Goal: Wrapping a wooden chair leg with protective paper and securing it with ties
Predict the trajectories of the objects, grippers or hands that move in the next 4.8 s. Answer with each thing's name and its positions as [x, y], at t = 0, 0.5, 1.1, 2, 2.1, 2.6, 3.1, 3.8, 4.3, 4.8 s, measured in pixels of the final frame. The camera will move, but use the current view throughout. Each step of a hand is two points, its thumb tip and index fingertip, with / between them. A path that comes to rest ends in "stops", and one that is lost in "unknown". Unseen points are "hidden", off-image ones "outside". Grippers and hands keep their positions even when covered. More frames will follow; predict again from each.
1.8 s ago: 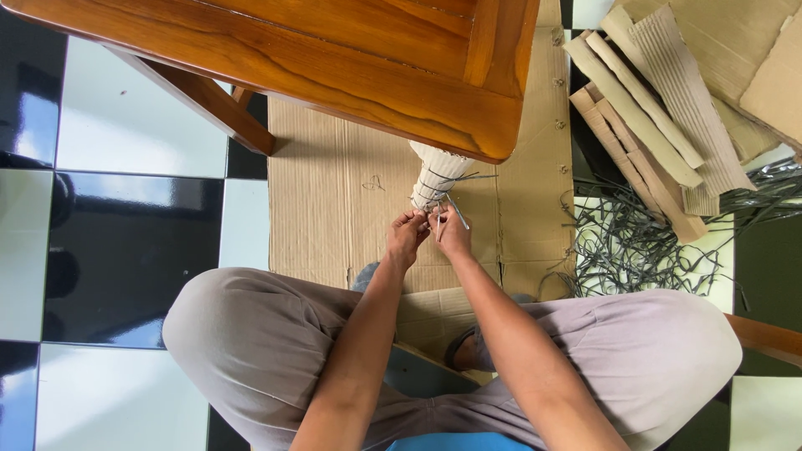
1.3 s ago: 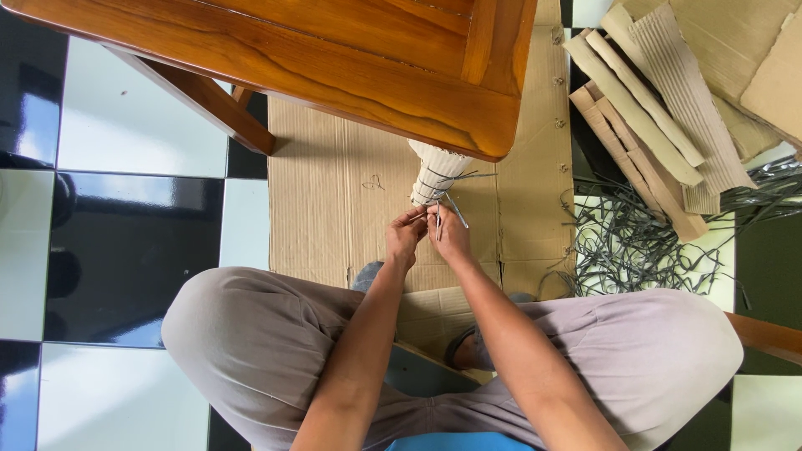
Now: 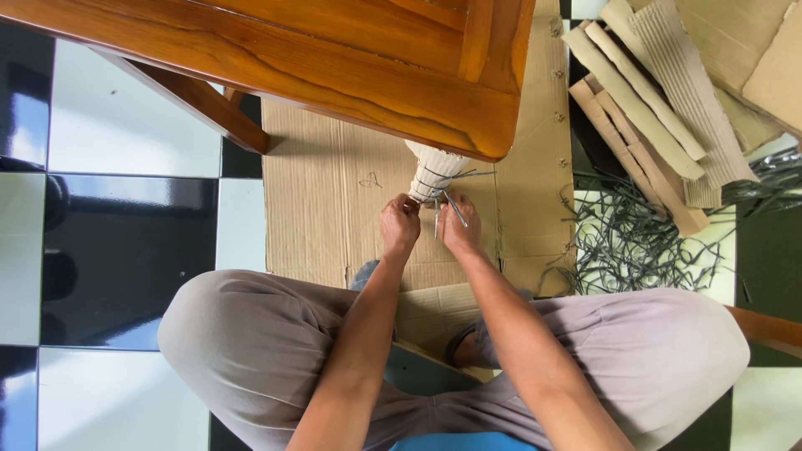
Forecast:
left hand: [415, 206]/[415, 208] [429, 212]/[425, 214] [428, 220]/[427, 215] [422, 221]/[423, 215] [421, 220]/[423, 216] [422, 218]/[424, 215] [421, 208]/[425, 210] stops
right hand: [446, 207]/[447, 202] [428, 217]/[426, 217] [430, 211]/[433, 208] [429, 214]/[428, 210] [428, 214]/[428, 209] [433, 213]/[424, 211] [432, 211]/[427, 205] [432, 211]/[433, 209] [432, 212]/[426, 208] [431, 211]/[427, 209]

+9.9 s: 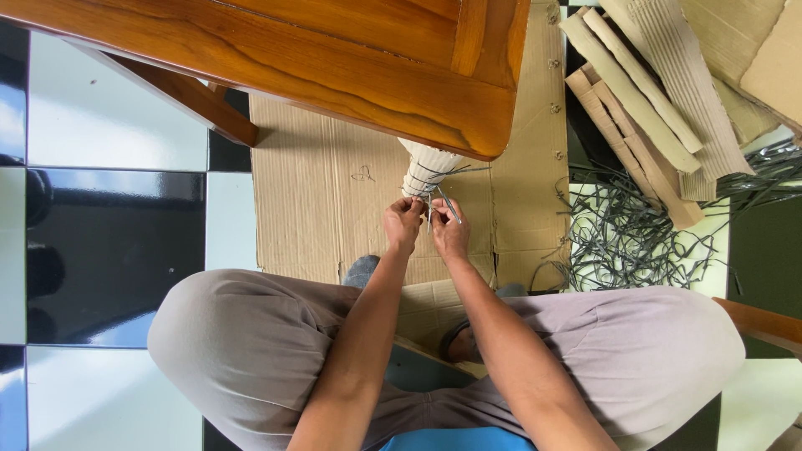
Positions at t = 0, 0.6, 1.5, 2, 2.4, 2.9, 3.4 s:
left hand: [418, 201]/[421, 203] [422, 205]/[422, 207] [423, 202]/[422, 204] [422, 203]/[421, 205] [422, 207]/[418, 203] [412, 199]/[408, 193] [374, 168]/[372, 162]
right hand: [433, 213]/[432, 204] [434, 212]/[434, 204] [430, 213]/[431, 204] [428, 218]/[429, 209] [436, 220]/[441, 213] [461, 183]/[464, 180] [512, 150]/[489, 149]

